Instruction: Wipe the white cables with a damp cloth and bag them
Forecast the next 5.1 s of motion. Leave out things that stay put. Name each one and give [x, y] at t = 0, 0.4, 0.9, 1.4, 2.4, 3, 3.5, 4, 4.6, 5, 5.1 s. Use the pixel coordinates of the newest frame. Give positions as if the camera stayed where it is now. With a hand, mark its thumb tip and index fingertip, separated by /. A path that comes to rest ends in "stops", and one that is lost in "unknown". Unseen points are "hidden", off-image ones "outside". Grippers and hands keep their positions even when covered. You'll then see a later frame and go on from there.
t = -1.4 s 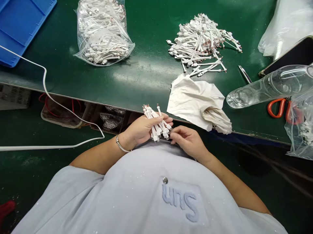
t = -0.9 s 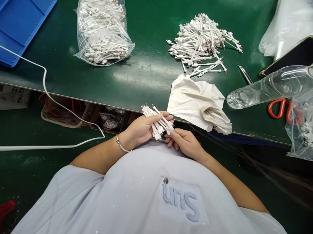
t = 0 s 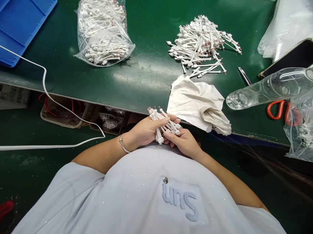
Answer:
bunch of short white cables: [163, 124] [163, 123] [162, 126] [159, 121] [157, 98] [155, 93] [152, 90] stops
short white cable: hidden hidden hidden hidden hidden [167, 87] [191, 95] hidden hidden hidden hidden
left hand: [170, 119]/[176, 119] [171, 117]/[176, 115] [168, 121]/[174, 116] [159, 126]/[172, 109] [154, 84]/[165, 83] [153, 80]/[160, 78] [150, 76]/[157, 74] [152, 75]/[158, 71] [156, 80]/[159, 74] [150, 76]/[157, 73] [151, 76]/[158, 73]
right hand: [163, 134]/[164, 140] [159, 141]/[162, 146] [174, 133]/[177, 139] [179, 123]/[183, 135] [168, 95]/[177, 105] [176, 90]/[184, 102] [202, 95]/[207, 104] [176, 94]/[174, 95] [166, 84]/[168, 89] [163, 93]/[170, 105] [161, 93]/[168, 104]

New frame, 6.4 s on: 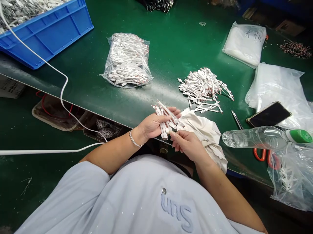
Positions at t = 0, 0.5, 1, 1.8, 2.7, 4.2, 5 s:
bunch of short white cables: [166, 120] [167, 118] [168, 138] [165, 139] [164, 141] [165, 139] [165, 137]
left hand: [172, 118]/[175, 110] [174, 113]/[178, 110] [173, 148]/[184, 142] [156, 141]/[172, 126] [159, 132]/[173, 150] [156, 132]/[177, 148] [156, 132]/[175, 149]
right hand: [169, 131]/[172, 142] [172, 133]/[171, 143] [170, 148]/[156, 152] [157, 149]/[152, 146] [164, 169]/[156, 159] [169, 159]/[170, 148] [176, 154]/[172, 150]

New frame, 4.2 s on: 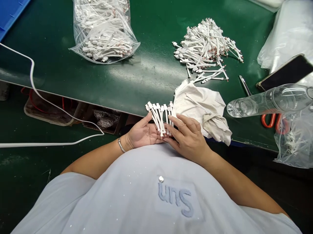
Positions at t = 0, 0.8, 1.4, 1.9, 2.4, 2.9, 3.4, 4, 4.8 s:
bunch of short white cables: [161, 119] [161, 116] [161, 117] [158, 115] [160, 117] [159, 117] [156, 118] stops
short white cable: hidden [167, 115] [187, 109] stops
short white cable: hidden hidden hidden [161, 113] [208, 104] [198, 109] stops
left hand: [151, 112]/[175, 126] [150, 112]/[173, 127] [150, 112]/[174, 127] [149, 112]/[172, 128] [156, 119]/[173, 127] [159, 130]/[169, 129] [151, 126]/[162, 128] [153, 127]/[161, 129] [144, 114]/[164, 126]
right hand: [167, 138]/[168, 128] [173, 133]/[169, 129] [193, 124]/[191, 118] [164, 133]/[159, 127] [212, 115]/[213, 106] [174, 137]/[166, 136] [159, 124]/[150, 129] [158, 124]/[147, 129] [154, 137]/[156, 122]

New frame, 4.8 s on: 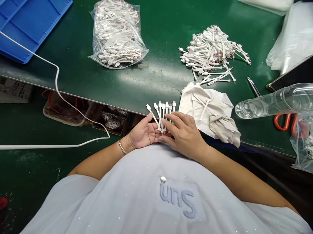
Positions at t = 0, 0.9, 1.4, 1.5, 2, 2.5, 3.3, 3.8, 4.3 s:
bunch of short white cables: [162, 117] [163, 115] [160, 112] [157, 110] [159, 108] [166, 115] [142, 89] hidden hidden
off-white wiping rag: [225, 128] [225, 128] [225, 128] [225, 128] [225, 128] [227, 126] [230, 122] [233, 120] [230, 124]
short white cable: [164, 116] [206, 94] [196, 98] [196, 98] [196, 98] hidden hidden hidden hidden
short white cable: [153, 116] [154, 115] [154, 115] [153, 113] [150, 112] [200, 101] [189, 103] stops
left hand: [151, 114]/[170, 125] [149, 111]/[171, 125] [145, 110]/[169, 126] [144, 110]/[165, 129] [140, 109]/[168, 127] [159, 116]/[173, 127] [156, 101]/[158, 106] unknown
right hand: [160, 135]/[162, 122] [203, 107]/[201, 101] [158, 126]/[158, 120] [156, 123]/[157, 122] [154, 116]/[157, 122] [203, 104]/[204, 107] [213, 115]/[214, 115] [211, 116]/[212, 115] [240, 116]/[236, 116]

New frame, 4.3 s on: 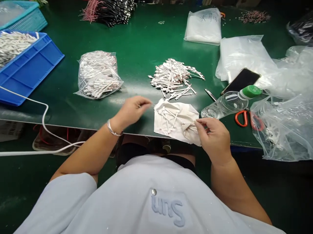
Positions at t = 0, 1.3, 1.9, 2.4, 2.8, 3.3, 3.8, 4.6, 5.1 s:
off-white wiping rag: [192, 131] [221, 162] [213, 162] [228, 154] [298, 93] [291, 95] [251, 132] [289, 94] [185, 133]
clear bottle with green cap: [230, 103] [230, 103] [230, 103] [230, 103] [230, 103] [237, 106] [263, 119] [234, 106] [236, 104]
short white cable: [165, 117] [165, 117] [165, 117] [165, 117] [165, 117] [164, 117] [166, 116] [185, 129] [178, 131]
left hand: [148, 104]/[149, 105] [213, 145]/[209, 141] [213, 142]/[197, 137] [219, 150]/[204, 151] [179, 134]/[177, 137] [158, 113]/[161, 109] [157, 112]/[157, 115] [177, 131]/[177, 128] [178, 130]/[176, 131]
right hand: [198, 123]/[196, 123] [238, 149]/[234, 152] [211, 161]/[198, 156] [243, 142]/[222, 141] [274, 90]/[269, 97] [259, 97]/[275, 95] [293, 118]/[267, 110] [279, 93]/[268, 98] [189, 135]/[184, 136]

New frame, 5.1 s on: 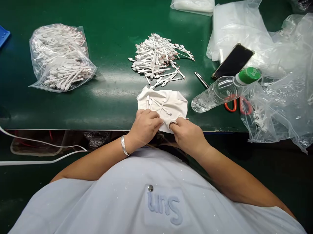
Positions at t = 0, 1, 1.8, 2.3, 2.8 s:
off-white wiping rag: [171, 125] [178, 122] [177, 121] [171, 120] [175, 121]
right hand: [176, 127]/[172, 128] [183, 123]/[181, 129] [182, 121]/[182, 127] stops

